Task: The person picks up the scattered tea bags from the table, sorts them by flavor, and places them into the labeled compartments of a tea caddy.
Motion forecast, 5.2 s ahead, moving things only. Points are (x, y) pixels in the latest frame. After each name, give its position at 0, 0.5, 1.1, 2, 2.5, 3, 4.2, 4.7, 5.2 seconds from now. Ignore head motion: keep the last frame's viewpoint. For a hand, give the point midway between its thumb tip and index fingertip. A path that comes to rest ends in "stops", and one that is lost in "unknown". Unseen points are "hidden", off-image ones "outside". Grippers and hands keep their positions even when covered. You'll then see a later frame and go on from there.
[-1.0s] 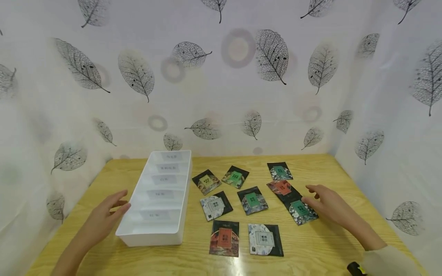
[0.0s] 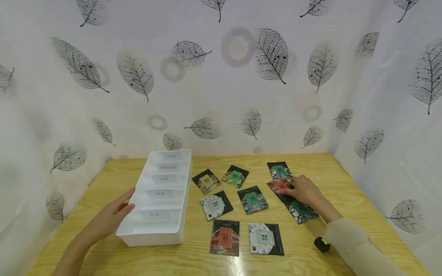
red and black tea bag: (283, 190) (284, 189) (283, 188) (278, 178) (268, 182) (259, 188) (170, 202) (154, 220) (157, 229)
right hand: (287, 190) (287, 189) (291, 188) (286, 172) (277, 173) (266, 177) (178, 196) (166, 221) (166, 233)

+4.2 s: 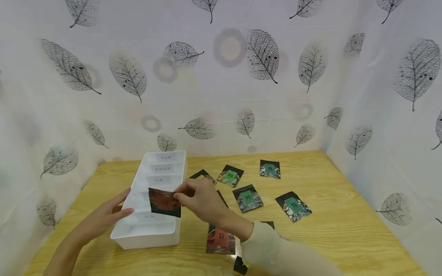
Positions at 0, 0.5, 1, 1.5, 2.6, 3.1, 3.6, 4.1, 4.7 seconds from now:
red and black tea bag: (164, 202) (149, 222) (152, 230) (154, 229) (159, 229) stops
right hand: (173, 197) (161, 222) (162, 234) (164, 233) (219, 212) (220, 228) (219, 231) (222, 231) (224, 227)

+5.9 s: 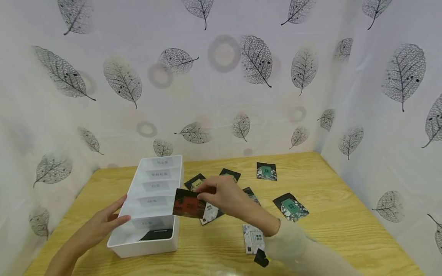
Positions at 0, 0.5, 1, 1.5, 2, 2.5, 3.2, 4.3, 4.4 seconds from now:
red and black tea bag: (190, 204) (165, 207) (148, 218) (142, 233) (149, 233) (149, 233) (154, 233) stops
right hand: (195, 197) (170, 201) (154, 216) (148, 235) (156, 239) (158, 239) (189, 216) (276, 185) (279, 187)

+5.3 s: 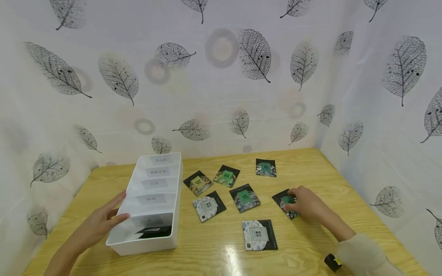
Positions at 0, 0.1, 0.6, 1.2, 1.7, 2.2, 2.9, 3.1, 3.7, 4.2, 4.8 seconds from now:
dark green and black tea bag: (288, 203) (288, 203) (286, 197) (286, 193) (283, 193) (283, 192) (284, 192) (283, 191) (281, 180) (272, 178) (231, 170)
right hand: (285, 201) (285, 203) (284, 198) (289, 192) (286, 193) (289, 192) (291, 191) (291, 188) (291, 174) (283, 170) (242, 161)

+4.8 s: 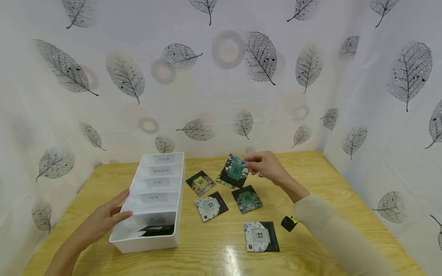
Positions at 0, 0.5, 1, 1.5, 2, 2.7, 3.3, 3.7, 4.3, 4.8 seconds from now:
dark green and black tea bag: (235, 171) (194, 159) (170, 161) (162, 175) (165, 173) stops
right hand: (245, 162) (202, 153) (175, 157) (167, 173) (174, 178) (174, 179) (203, 171) (225, 170) (255, 168) (255, 181)

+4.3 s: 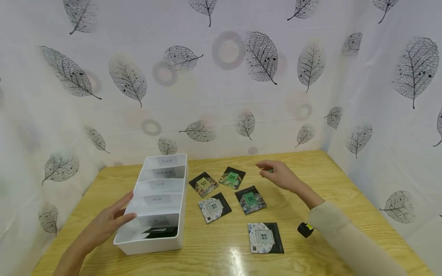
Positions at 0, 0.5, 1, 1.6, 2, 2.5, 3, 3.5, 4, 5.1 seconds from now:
dark green and black tea bag: (251, 200) (251, 200) (250, 200) (248, 200) (248, 200) (248, 200) (250, 201) (253, 204) (258, 201) (207, 180)
right hand: (257, 169) (258, 181) (249, 201) (248, 203) (243, 201) (246, 201) (241, 193) (244, 200) (255, 189) (217, 173)

